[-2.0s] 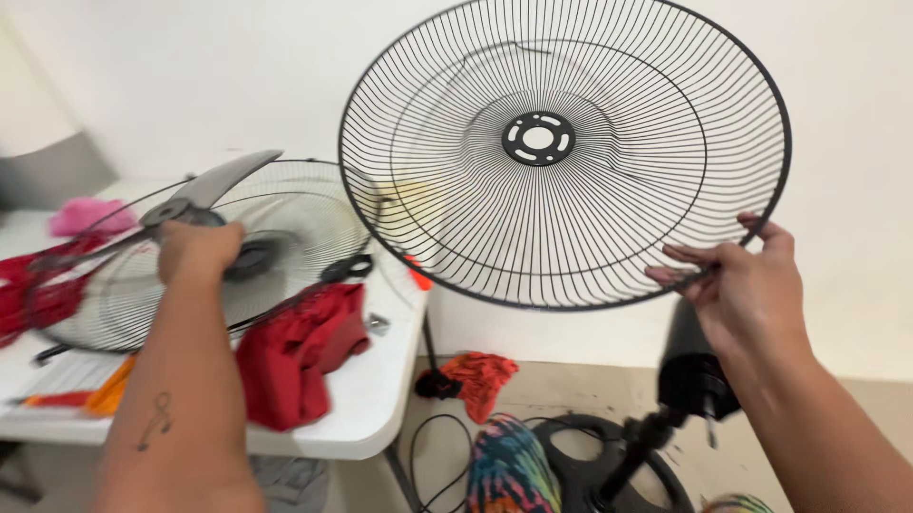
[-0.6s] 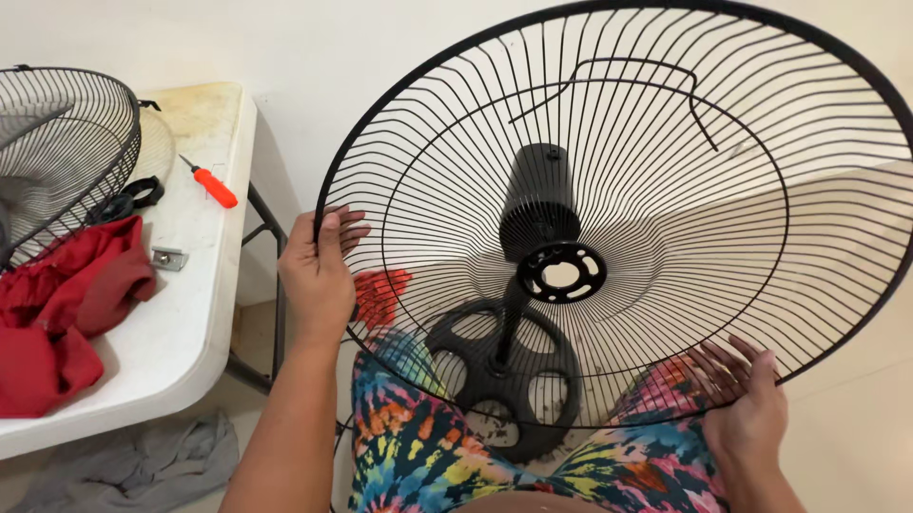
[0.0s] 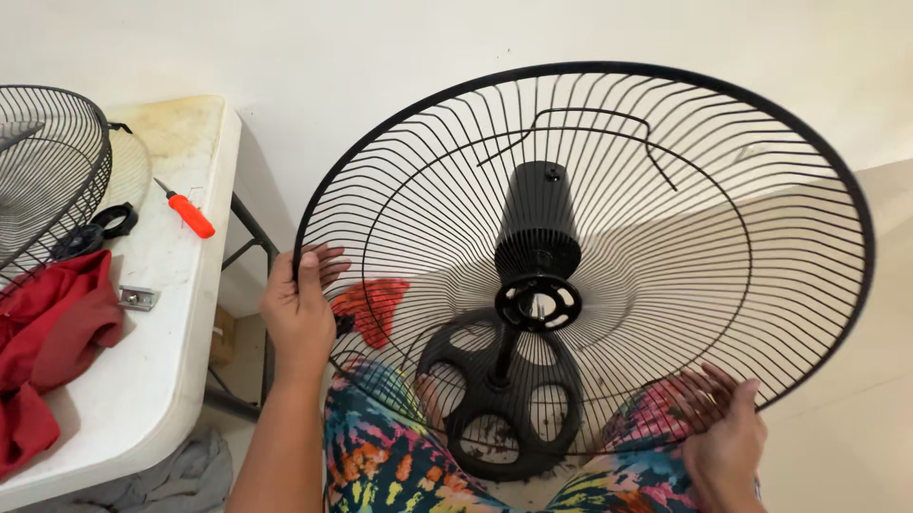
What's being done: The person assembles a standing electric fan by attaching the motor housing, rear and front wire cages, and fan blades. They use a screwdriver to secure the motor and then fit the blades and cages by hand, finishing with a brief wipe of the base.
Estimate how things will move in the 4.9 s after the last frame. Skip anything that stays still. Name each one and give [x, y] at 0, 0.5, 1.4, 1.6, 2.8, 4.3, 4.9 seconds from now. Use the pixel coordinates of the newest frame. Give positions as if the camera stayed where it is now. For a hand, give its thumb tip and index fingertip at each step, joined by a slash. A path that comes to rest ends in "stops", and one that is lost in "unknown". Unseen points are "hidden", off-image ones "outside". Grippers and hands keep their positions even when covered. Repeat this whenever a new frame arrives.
black rear wire cage with handle: [568, 271] [564, 237] [576, 239] [578, 234] [562, 227] stops
black plastic locking ring nut: [116, 219] [116, 219] [116, 219] [116, 219] hidden [499, 358] [539, 339]
left hand: [310, 252]/[327, 249] [335, 224]/[350, 223] [339, 235]/[352, 231] [348, 236]/[359, 234] [131, 244]/[100, 245] [487, 376]/[494, 361] [523, 338]/[537, 331]
right hand: [758, 384]/[704, 368] [742, 332]/[695, 326] [725, 323]/[736, 329] [695, 340]/[780, 352] [550, 354]/[562, 327] [538, 375]/[583, 331] [538, 350]/[560, 314]

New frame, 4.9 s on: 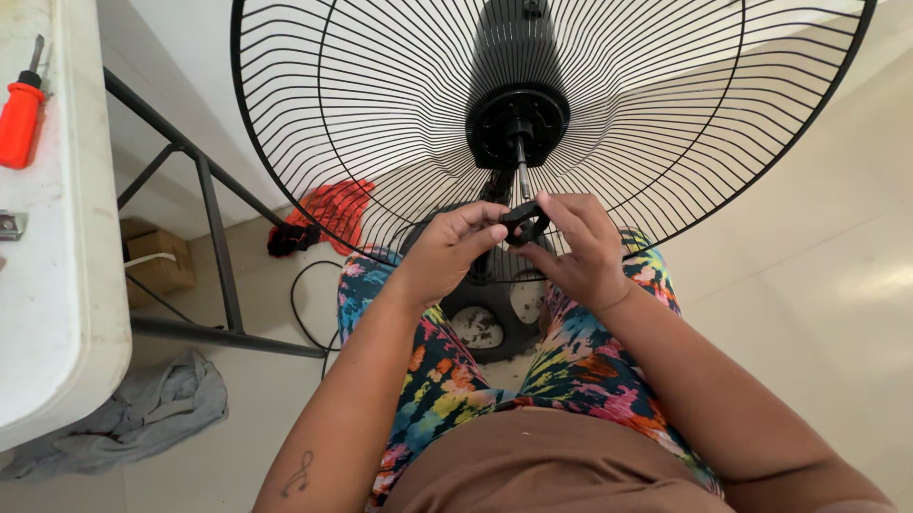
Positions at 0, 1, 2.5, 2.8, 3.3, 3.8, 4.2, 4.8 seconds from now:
black plastic locking ring nut: [524, 222] [523, 143] [525, 133] [522, 139] [528, 140] stops
left hand: [503, 230]/[519, 221] [506, 142]/[496, 137] [507, 137]/[508, 115] [500, 151]/[490, 143] [508, 145]/[501, 139] [513, 141]/[508, 132] stops
right hand: [521, 242]/[544, 195] [534, 170]/[539, 119] [538, 170]/[541, 122] [537, 168]/[542, 118] [540, 174]/[556, 126] [543, 170]/[557, 149] [549, 163]/[561, 147] [547, 160]/[560, 148]

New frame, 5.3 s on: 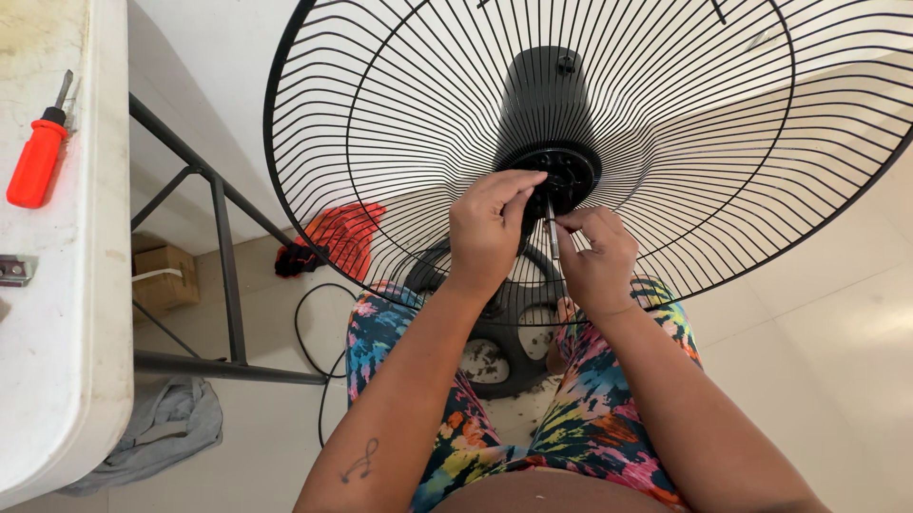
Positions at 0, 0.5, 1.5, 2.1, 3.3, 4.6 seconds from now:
left hand: [528, 188]/[540, 172] [528, 192]/[537, 177] [542, 179]/[538, 166] [544, 188]/[528, 177] [524, 187]/[534, 169] [470, 190]/[488, 194]
right hand: [557, 225]/[565, 224] [561, 212]/[574, 201] [558, 224]/[574, 198] [559, 218]/[568, 174] [559, 226]/[595, 182] [557, 251]/[581, 247]

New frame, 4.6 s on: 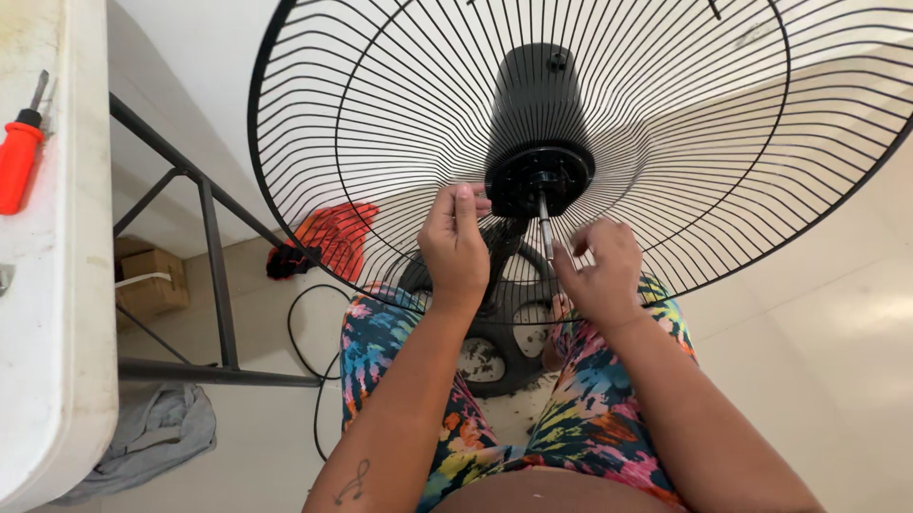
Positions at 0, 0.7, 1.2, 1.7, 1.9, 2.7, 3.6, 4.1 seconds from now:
left hand: [465, 190]/[484, 193] [478, 188]/[495, 196] [490, 192]/[496, 188] [498, 193]/[505, 186] [524, 197]/[524, 180] [519, 197]/[516, 195] [502, 192]/[499, 179] [527, 210]/[529, 193]
right hand: [554, 250]/[578, 246] [561, 237]/[582, 250] [557, 236]/[578, 245] [549, 217]/[549, 167] [546, 204]/[564, 187] [553, 220]/[574, 222] [559, 241]/[570, 224] [564, 217]/[578, 205]

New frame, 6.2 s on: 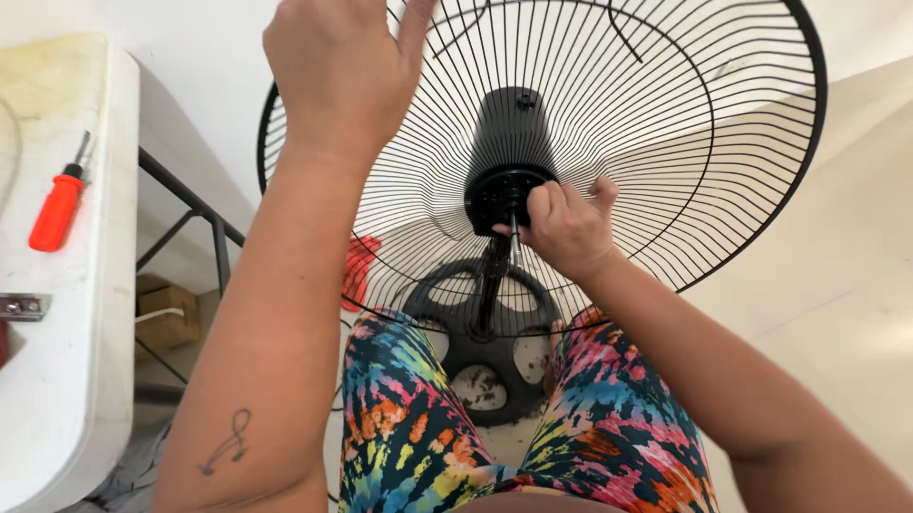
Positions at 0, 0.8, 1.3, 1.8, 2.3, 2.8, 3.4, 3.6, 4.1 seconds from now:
black rear wire cage with handle: hidden [559, 164] [557, 150] [547, 126] [544, 132] [520, 142] stops
black plastic locking ring nut: [515, 205] [541, 212] [536, 193] [534, 168] [529, 178] [510, 177] stops
right hand: [496, 221]/[544, 210] [509, 218]/[563, 209] [504, 204]/[559, 204] [500, 177]/[550, 188] [496, 187]/[544, 191] [443, 289]/[458, 274] [67, 289]/[94, 253] [60, 305]/[91, 272] [163, 258]/[186, 240]

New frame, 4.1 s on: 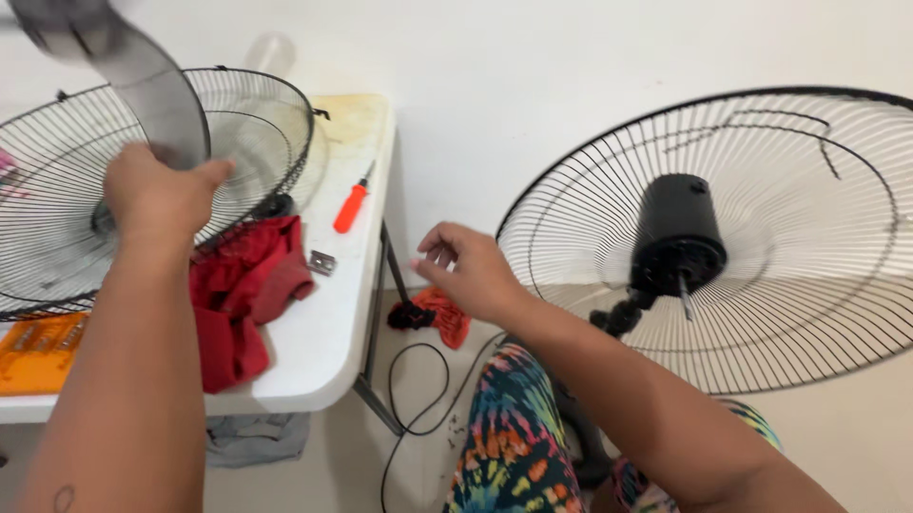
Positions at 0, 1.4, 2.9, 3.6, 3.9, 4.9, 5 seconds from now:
translucent grey three-blade fan propeller: [78, 26] [829, 383] [800, 371] [789, 369] stops
left hand: [231, 172]/[174, 166] [669, 496]/[657, 421] [685, 277]/[640, 298] [667, 283]/[672, 298] [672, 287]/[664, 298] stops
right hand: [415, 263]/[428, 254] [840, 389]/[804, 355] [817, 383]/[796, 368] [803, 379]/[789, 364] stops

